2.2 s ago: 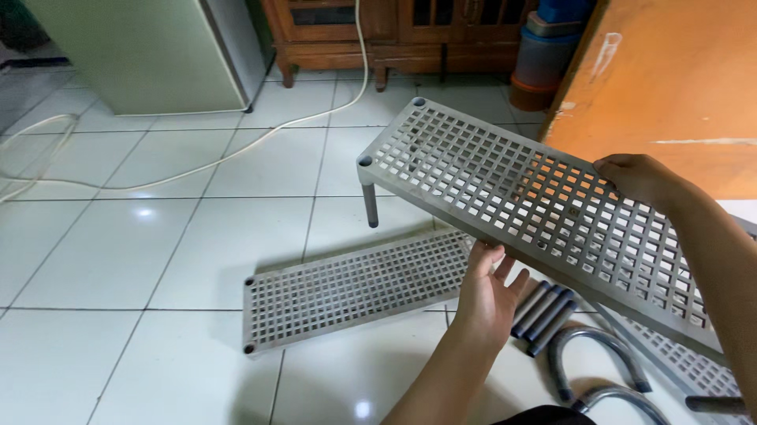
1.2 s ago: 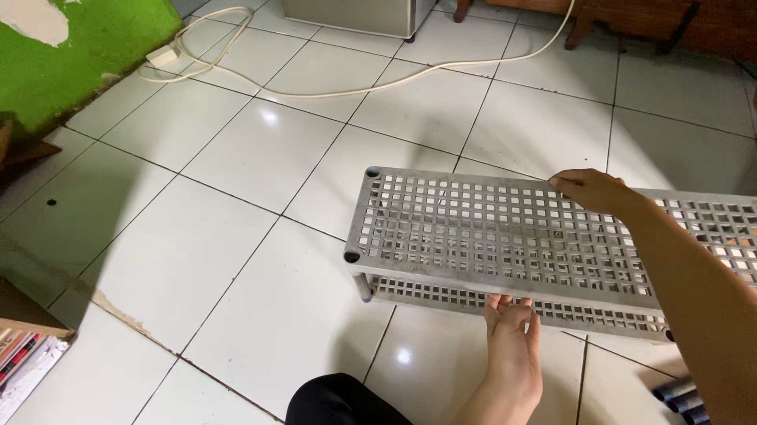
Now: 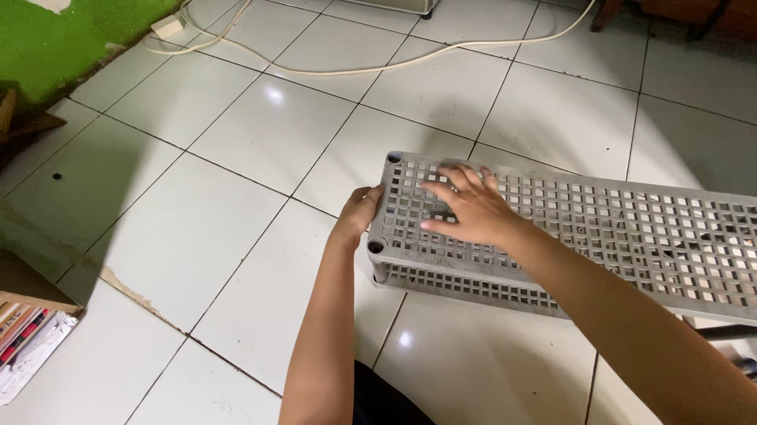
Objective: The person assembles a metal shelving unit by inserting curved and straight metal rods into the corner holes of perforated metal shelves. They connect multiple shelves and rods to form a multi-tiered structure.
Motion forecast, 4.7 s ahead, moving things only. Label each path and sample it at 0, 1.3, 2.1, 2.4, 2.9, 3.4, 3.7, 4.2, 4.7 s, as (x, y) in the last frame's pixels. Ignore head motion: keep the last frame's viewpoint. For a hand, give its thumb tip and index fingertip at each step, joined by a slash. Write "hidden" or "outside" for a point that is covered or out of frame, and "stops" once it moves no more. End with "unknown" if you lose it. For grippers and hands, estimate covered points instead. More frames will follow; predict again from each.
gray perforated shelf with legs attached: (580, 236) (580, 246) (565, 247) (567, 244) (562, 242) (559, 243) (549, 241) (558, 244) (581, 239)
left hand: (378, 188)/(373, 191) (383, 193)/(391, 194) (366, 295)/(377, 276) (385, 291)/(376, 282) (373, 290)/(375, 281) (396, 216)/(401, 209) (395, 212)/(402, 204) (386, 212)/(396, 213) (371, 173)/(366, 154)
right hand: (424, 226)/(426, 184) (420, 179)/(425, 161) (396, 283)/(352, 255) (388, 271)/(356, 255) (364, 251)/(355, 217) (412, 175)/(418, 165) (413, 177)/(418, 167) (419, 176)/(424, 154) (495, 192)/(501, 166)

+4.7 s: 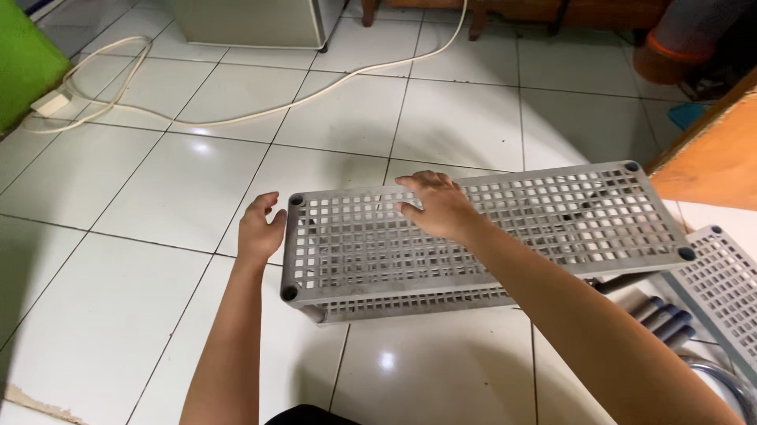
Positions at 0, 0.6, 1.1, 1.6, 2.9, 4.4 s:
gray perforated shelf with legs attached: (483, 233) (423, 231) (406, 241) (390, 248) (378, 262) (376, 232)
dark straight rod: (641, 313) (641, 313) (641, 313) (641, 313) (641, 313) (626, 309)
left hand: (282, 212)/(274, 194) (573, 223)/(579, 191) (655, 263)/(696, 232) (662, 271)/(670, 245) (641, 178)/(610, 164) (618, 326)/(612, 314)
right hand: (398, 207)/(400, 180) (616, 212)/(615, 189) (640, 267)/(633, 253) (598, 297)/(597, 287) (569, 231)/(568, 216) (624, 317)/(616, 308)

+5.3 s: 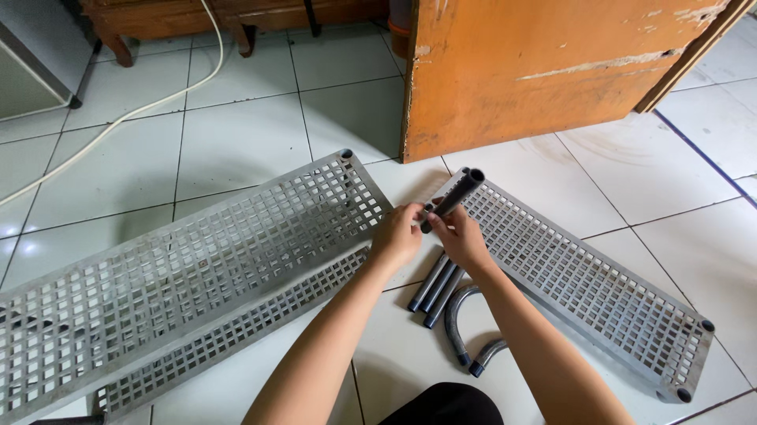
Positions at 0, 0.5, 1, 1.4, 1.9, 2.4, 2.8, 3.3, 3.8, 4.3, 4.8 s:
dark straight rod: (453, 199) (406, 179) (402, 173) (406, 176) (402, 192) stops
gray straight rod with blue ends: (428, 282) (428, 282) (428, 282) (428, 282) (428, 282) (428, 282) (432, 271) (449, 177) (384, 106) (352, 105) (349, 112)
left hand: (417, 224)/(419, 206) (398, 211)/(393, 207) (401, 215)/(391, 213) (399, 219)/(389, 215) (424, 249)/(424, 244) (417, 302)/(412, 289) (425, 298)/(425, 290) (398, 281)/(402, 285) (351, 148)/(349, 124) (353, 145)/(343, 116) (343, 157)/(331, 125)
right hand: (431, 217)/(435, 204) (390, 204)/(395, 178) (393, 206)/(392, 177) (397, 206)/(392, 184) (433, 219)/(428, 193) (433, 283)/(429, 285) (425, 286)/(429, 295) (439, 192)/(438, 185) (369, 133)/(372, 110) (350, 139)/(344, 114) (358, 147)/(357, 125)

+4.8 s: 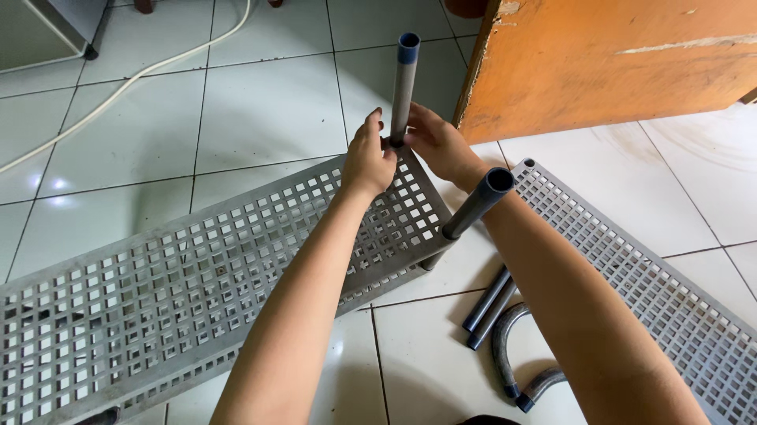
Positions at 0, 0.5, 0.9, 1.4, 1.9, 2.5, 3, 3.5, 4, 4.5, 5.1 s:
gray straight rod with blue ends: (486, 299) (486, 299) (487, 280) (459, 300) (385, 335) outside outside outside outside stops
left hand: (387, 145)/(375, 105) (503, 277)/(516, 270) (466, 304)/(461, 291) (450, 327)/(442, 316) (350, 323)/(366, 322) (16, 401)/(0, 370) outside outside outside (407, 345)/(415, 321) (474, 368)/(472, 328)
right hand: (408, 135)/(408, 105) (506, 233)/(500, 228) (489, 299)/(483, 298) (462, 320)/(464, 303) (389, 343)/(382, 314) (44, 395)/(29, 358) outside outside (83, 404)/(58, 377) (412, 334)/(415, 312) (505, 314)/(489, 296)

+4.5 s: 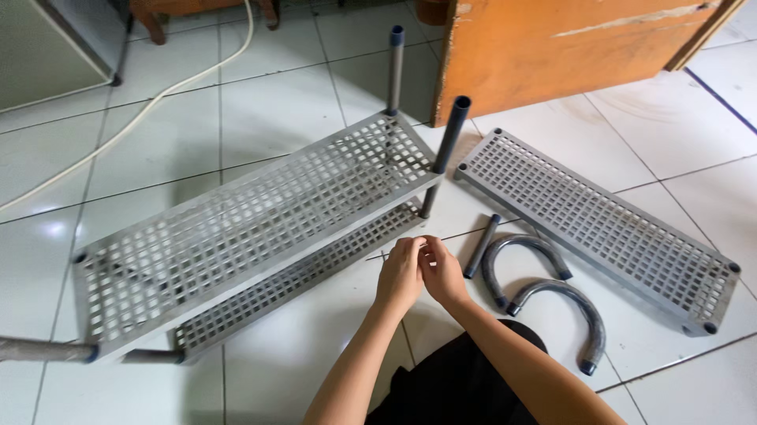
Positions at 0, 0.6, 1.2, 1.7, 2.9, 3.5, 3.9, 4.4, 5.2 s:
gray perforated shelf without legs: (591, 224) (591, 224) (591, 224) (591, 224) (591, 224) (591, 224) (591, 224) (591, 224) (567, 226)
gray straight rod with blue ends: (481, 246) (481, 256) (455, 247) (318, 224) (31, 228) (40, 236) (17, 252) stops
left hand: (418, 262)/(422, 242) (473, 299)/(468, 267) (463, 276)/(451, 235) (327, 244)/(302, 210) (94, 250)/(79, 257) (108, 254)/(83, 264) (165, 244)/(143, 234) (434, 216)/(431, 205) (493, 217)/(481, 221)
right hand: (421, 256)/(421, 240) (493, 253)/(478, 242) (461, 257)/(456, 235) (324, 242)/(310, 222) (64, 229)/(70, 238) (99, 240)/(91, 235) (180, 233)/(171, 214) (438, 214)/(440, 203) (578, 257)/(571, 258)

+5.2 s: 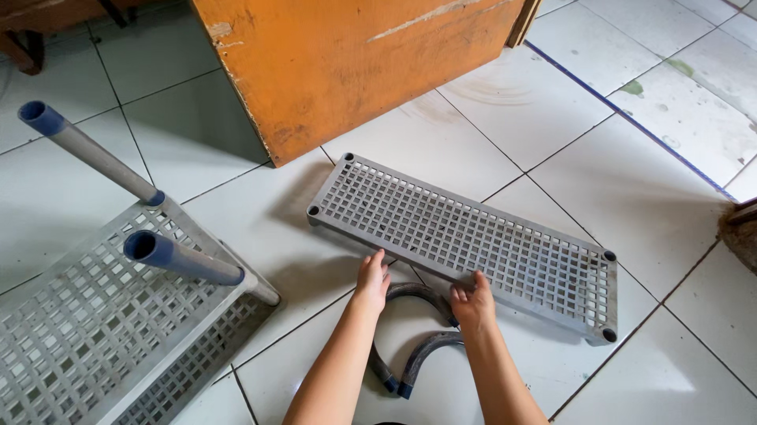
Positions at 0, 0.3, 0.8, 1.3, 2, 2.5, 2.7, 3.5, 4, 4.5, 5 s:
gray perforated shelf without legs: (461, 242) (476, 235) (478, 218) (142, 195) hidden hidden hidden hidden hidden hidden hidden
left hand: (381, 252)/(374, 253) (392, 232)/(383, 223) (401, 210)/(392, 190) outside unknown
right hand: (481, 271)/(475, 271) (499, 255)/(494, 257) (542, 244)/(534, 246) (457, 156)/(448, 163) unknown

